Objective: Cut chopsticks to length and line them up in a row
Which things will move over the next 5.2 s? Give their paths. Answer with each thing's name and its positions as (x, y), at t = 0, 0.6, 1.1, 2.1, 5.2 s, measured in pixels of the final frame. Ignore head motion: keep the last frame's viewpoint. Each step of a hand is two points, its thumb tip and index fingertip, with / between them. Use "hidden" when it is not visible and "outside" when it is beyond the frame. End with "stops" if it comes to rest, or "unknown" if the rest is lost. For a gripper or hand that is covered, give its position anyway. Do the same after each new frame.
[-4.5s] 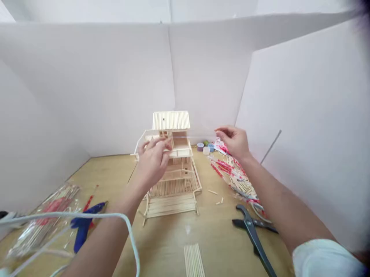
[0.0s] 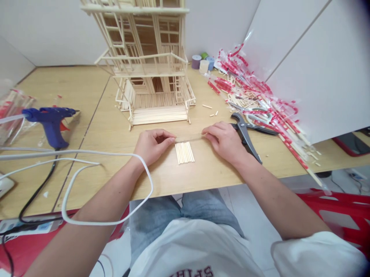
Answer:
right hand: (206, 135)/(202, 135) (206, 135)/(202, 136) (206, 135)/(202, 136) (206, 135)/(202, 136) (217, 126)/(219, 129)

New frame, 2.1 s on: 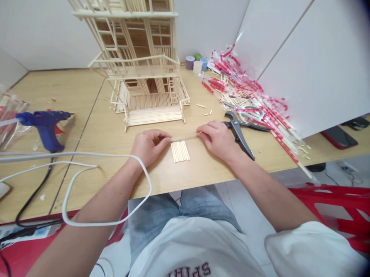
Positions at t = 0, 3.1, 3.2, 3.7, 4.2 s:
clear plastic ruler: (184, 137) hidden (138, 147) stops
small bunch of chopstick pieces: hidden (214, 121) (208, 131) (195, 143) (200, 148)
right hand: (200, 133)/(196, 135) (209, 124)/(211, 127) (205, 135)/(206, 138) (189, 149)/(193, 152) (193, 153)/(195, 155)

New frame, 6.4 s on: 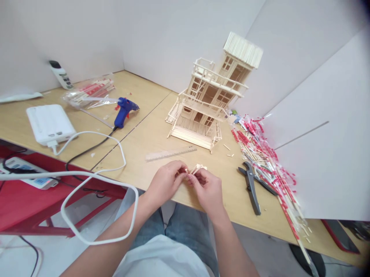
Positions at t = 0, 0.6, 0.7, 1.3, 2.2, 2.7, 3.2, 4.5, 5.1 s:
dark gray cutting pliers: (250, 182) (250, 182) (250, 182) (250, 182) (250, 182) (250, 182) (251, 179) (252, 202) (249, 199)
small bunch of chopstick pieces: (195, 170) (192, 174) (193, 174) (194, 174) (219, 174) (221, 170) (226, 174) (235, 183) (234, 180)
short chopstick piece: (189, 172) (190, 173) (190, 173) (192, 173) (215, 172) (218, 169) (222, 172) (232, 181) (230, 179)
left hand: (185, 173)/(188, 173) (187, 176)/(187, 180) (188, 177)/(188, 179) (196, 177)/(195, 179) (211, 180)/(207, 185) (216, 179)/(208, 185) (222, 181)/(210, 188) (233, 190)/(218, 196) (231, 186)/(219, 193)
right hand: (188, 175)/(188, 179) (189, 178)/(186, 181) (189, 179)/(186, 182) (189, 180)/(189, 187) (213, 173)/(209, 176) (239, 178)/(242, 169) (250, 189)/(261, 176) (254, 214)/(244, 214) (249, 207)/(243, 212)

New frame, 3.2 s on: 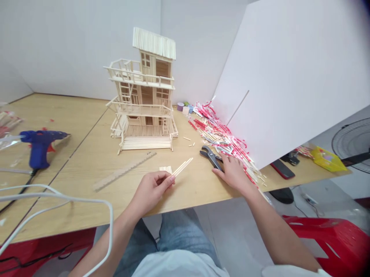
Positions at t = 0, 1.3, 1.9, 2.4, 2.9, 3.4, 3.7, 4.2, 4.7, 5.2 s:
dark gray cutting pliers: (213, 159) (210, 182) (209, 180) (215, 162) (211, 158) (211, 158) (213, 160) stops
small bunch of chopstick pieces: (182, 168) (192, 172) (191, 170) (198, 154) (197, 152) (188, 141) (178, 142) (183, 169) (177, 168) (177, 171)
short chopstick piece: (179, 168) (190, 171) (190, 169) (197, 153) (196, 151) (186, 140) (177, 141) (182, 168) (174, 169) hidden
left hand: (178, 177)/(172, 188) (190, 180)/(182, 191) (189, 177)/(183, 188) (196, 159)/(192, 167) (195, 157)/(192, 165) (186, 145)/(186, 153) (177, 148)/(176, 156) (183, 180)/(184, 187) (153, 183)/(152, 191) (154, 184)/(153, 193)
right hand: (214, 168)/(220, 153) (210, 193)/(208, 196) (207, 188)/(209, 194) (208, 165)/(216, 176) (203, 163)/(214, 171) (204, 162)/(217, 158) (207, 163)/(220, 151) (180, 168)/(180, 174) (176, 171)/(179, 175) (180, 173)/(177, 171)

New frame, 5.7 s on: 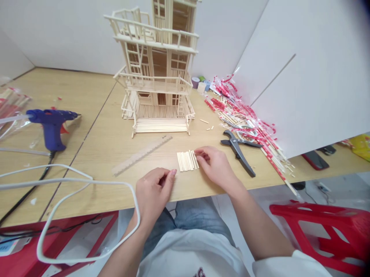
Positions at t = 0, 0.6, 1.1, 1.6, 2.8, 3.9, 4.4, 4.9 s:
right hand: (200, 157)/(193, 154) (200, 156)/(189, 151) (200, 169)/(191, 151) (200, 169)/(194, 150) (195, 170)/(192, 153) (195, 170)/(192, 153) (201, 164)/(199, 149) unknown

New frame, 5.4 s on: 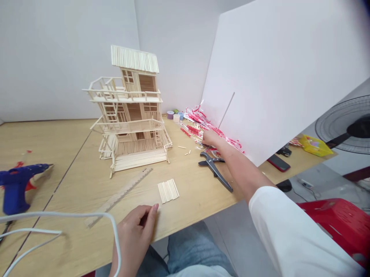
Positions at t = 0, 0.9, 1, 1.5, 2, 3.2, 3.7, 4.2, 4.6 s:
longer chopstick piece: hidden (122, 205) (133, 204) (148, 201) (145, 201) (146, 202) (170, 180) stops
short chopstick piece: hidden (175, 190) (175, 190) (171, 193) (148, 205) (147, 200) (166, 188) (171, 183) (169, 183)
left hand: (158, 208)/(157, 216) (129, 211)/(133, 208) (135, 210)/(137, 206) (151, 203)/(153, 200) (150, 203)/(152, 203) (152, 206)/(155, 206) (151, 201)/(158, 202) (166, 195)/(167, 202) (164, 194)/(166, 200)
right hand: (200, 140)/(202, 138) (179, 201)/(171, 182) (179, 200)/(172, 183) (174, 202)/(165, 187) (150, 212)/(130, 197) (146, 210)/(141, 197) (170, 181)/(177, 165) (180, 181)/(184, 161) (216, 178)/(215, 158)

